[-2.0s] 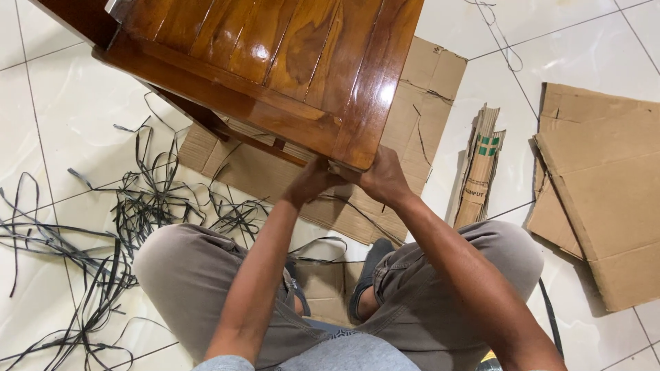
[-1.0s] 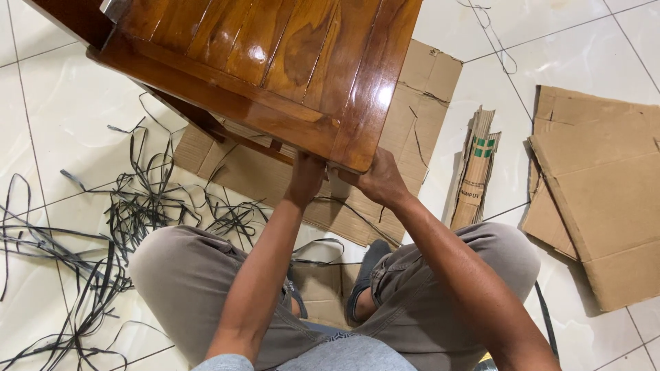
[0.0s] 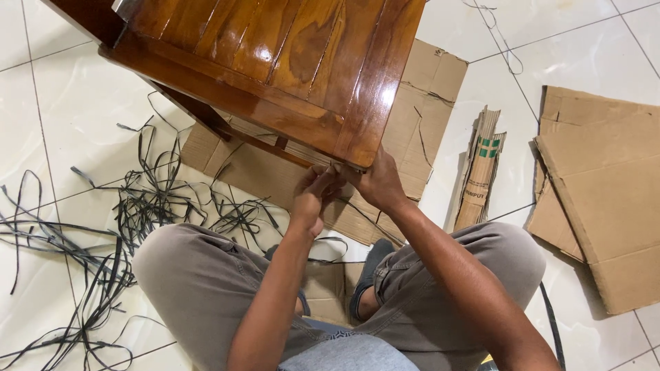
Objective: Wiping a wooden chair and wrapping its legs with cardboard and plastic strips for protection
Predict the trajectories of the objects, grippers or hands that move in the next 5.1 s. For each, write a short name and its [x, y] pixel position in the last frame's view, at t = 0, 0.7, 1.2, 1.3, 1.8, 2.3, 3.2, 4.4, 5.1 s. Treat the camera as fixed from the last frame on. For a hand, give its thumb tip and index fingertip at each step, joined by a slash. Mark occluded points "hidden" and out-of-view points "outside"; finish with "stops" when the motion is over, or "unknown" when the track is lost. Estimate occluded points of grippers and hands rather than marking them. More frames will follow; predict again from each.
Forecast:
black plastic strip: [338, 170] [345, 175] [353, 173] [353, 174] [349, 178] [347, 173] [348, 177] [350, 188] [353, 181]
left hand: [332, 169]/[330, 173] [343, 176]/[339, 177] [348, 176]/[344, 178] [350, 176]/[345, 178] [352, 180]/[348, 181] [353, 190]/[350, 187] [347, 181]/[346, 172] [348, 180]/[346, 175] [357, 183]/[354, 183]
right hand: [340, 166]/[353, 140] [340, 167]/[352, 161] [361, 174]/[358, 173] [359, 178]/[357, 176] [351, 197]/[347, 197] [353, 177]/[354, 178] [346, 182]/[348, 181] [358, 197]/[359, 194] [366, 195]/[365, 190]

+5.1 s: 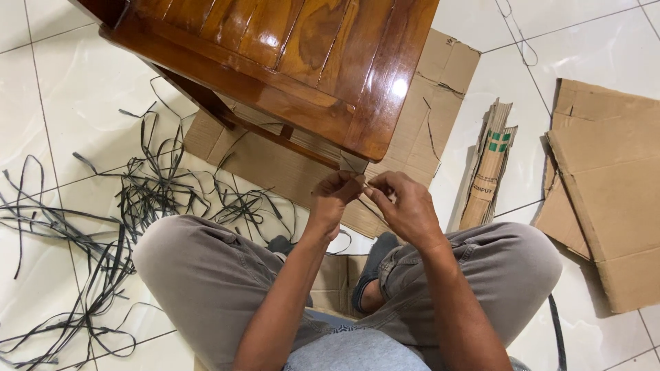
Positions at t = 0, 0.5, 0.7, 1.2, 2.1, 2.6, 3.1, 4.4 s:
black plastic strip: [360, 177] [359, 175] [358, 174] [356, 175] [357, 170] [356, 171] [358, 163] [363, 166]
left hand: [363, 180]/[360, 180] [362, 179]/[360, 179] [359, 182]/[357, 183] [357, 178]/[354, 184] [350, 174]/[351, 171] [358, 183]/[356, 173] [345, 176]/[345, 171] [351, 183]/[362, 186]
right hand: [373, 193]/[372, 188] [370, 188]/[364, 176] [369, 187]/[361, 178] [366, 185]/[358, 178] [365, 176]/[366, 170] [364, 178]/[359, 174] [377, 167]/[379, 164] [384, 136]/[380, 148]

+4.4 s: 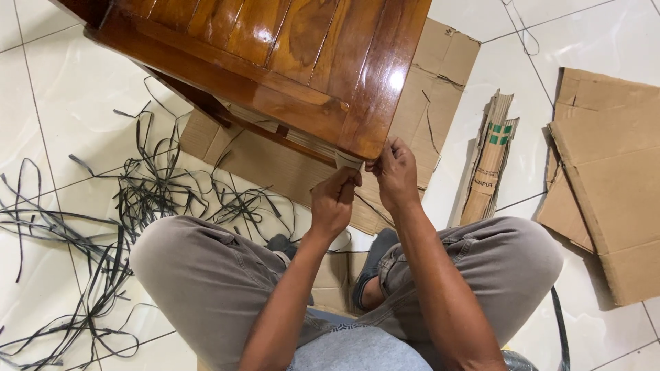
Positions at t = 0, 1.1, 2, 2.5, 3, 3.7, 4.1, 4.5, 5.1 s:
left hand: [349, 182]/[361, 185] [343, 174]/[352, 170] [345, 177]/[358, 173] [347, 175]/[359, 173] [355, 167]/[352, 161] [360, 162]/[361, 160] [360, 161]/[361, 161] [360, 162]/[362, 163] [359, 166]/[362, 165]
right hand: [383, 134]/[378, 146] [379, 151]/[381, 151] [374, 147]/[374, 150] [370, 142]/[371, 146] [373, 142]/[374, 149] [374, 147]/[374, 137] [369, 151]/[372, 148] [367, 168]/[367, 168] [370, 170]/[366, 174]

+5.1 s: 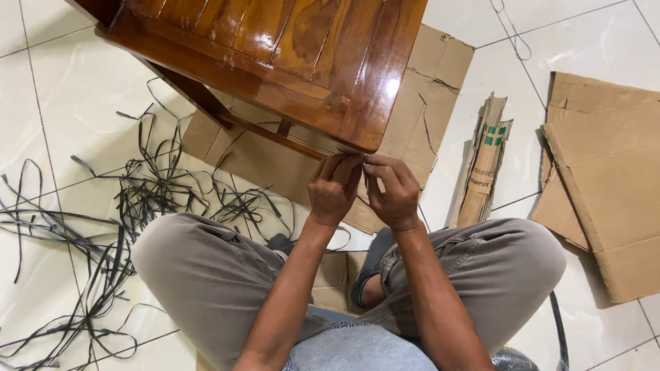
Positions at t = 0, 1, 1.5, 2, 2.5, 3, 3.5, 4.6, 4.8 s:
left hand: [359, 162]/[363, 160] [353, 158]/[357, 161] [358, 160]/[357, 160] [355, 160]/[357, 163] [350, 160]/[352, 164] [346, 160]/[350, 160] [350, 158]/[350, 164] [334, 170]/[335, 163] [333, 174]/[330, 169]
right hand: [370, 166]/[366, 170] [365, 160]/[363, 160] [366, 162]/[363, 159] [363, 161]/[359, 159] [369, 157]/[371, 156] [380, 152]/[385, 150] [376, 156]/[377, 153] [367, 172]/[366, 170] [363, 174]/[363, 172]

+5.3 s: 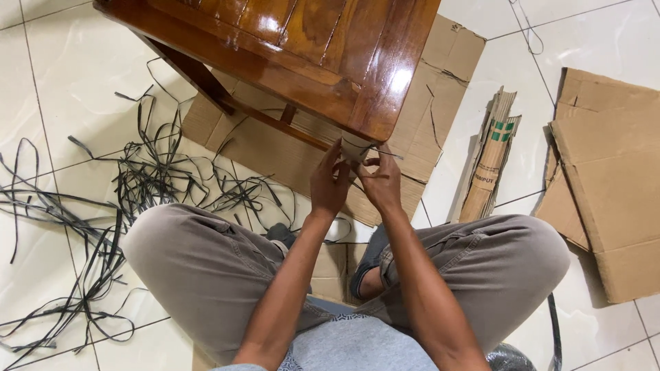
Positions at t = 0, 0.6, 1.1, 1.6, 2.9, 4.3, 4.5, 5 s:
black plastic strip: hidden hidden hidden [266, 198] [269, 195] [373, 162] [380, 155] [361, 146]
left hand: [347, 163]/[339, 139] [342, 161]/[336, 137] [316, 174]/[309, 156] [278, 201]/[266, 193] [240, 174]/[236, 172] [337, 146]/[335, 141] [354, 154]/[353, 133] [349, 127]/[355, 116]
right hand: [358, 163]/[375, 133] [366, 165]/[375, 131] [342, 180]/[355, 171] [310, 213]/[315, 206] [295, 203]/[296, 199] [407, 169]/[406, 173] [410, 152]/[411, 158] [377, 127]/[380, 134]

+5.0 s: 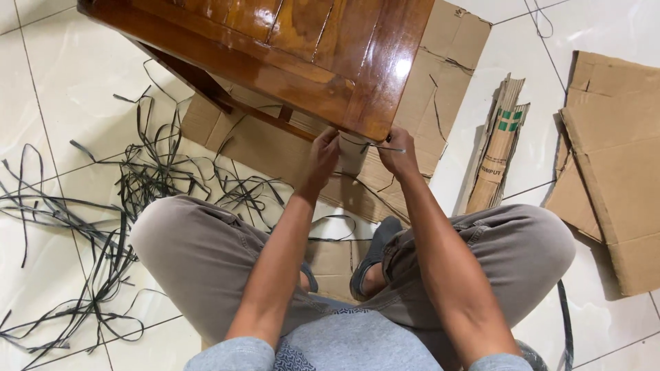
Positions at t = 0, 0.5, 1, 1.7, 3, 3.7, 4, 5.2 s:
black plastic strip: [356, 153] [355, 155] [351, 175] [351, 169] stops
left hand: [344, 133]/[350, 122] [339, 146]/[338, 145] [340, 168]/[339, 168] [356, 163]/[354, 168] [358, 176]/[358, 175] [349, 170]/[349, 168] stops
right hand: [371, 133]/[375, 141] [378, 141]/[379, 148] [372, 161]/[369, 168] [358, 174]/[354, 180] [357, 168]/[361, 172] stops

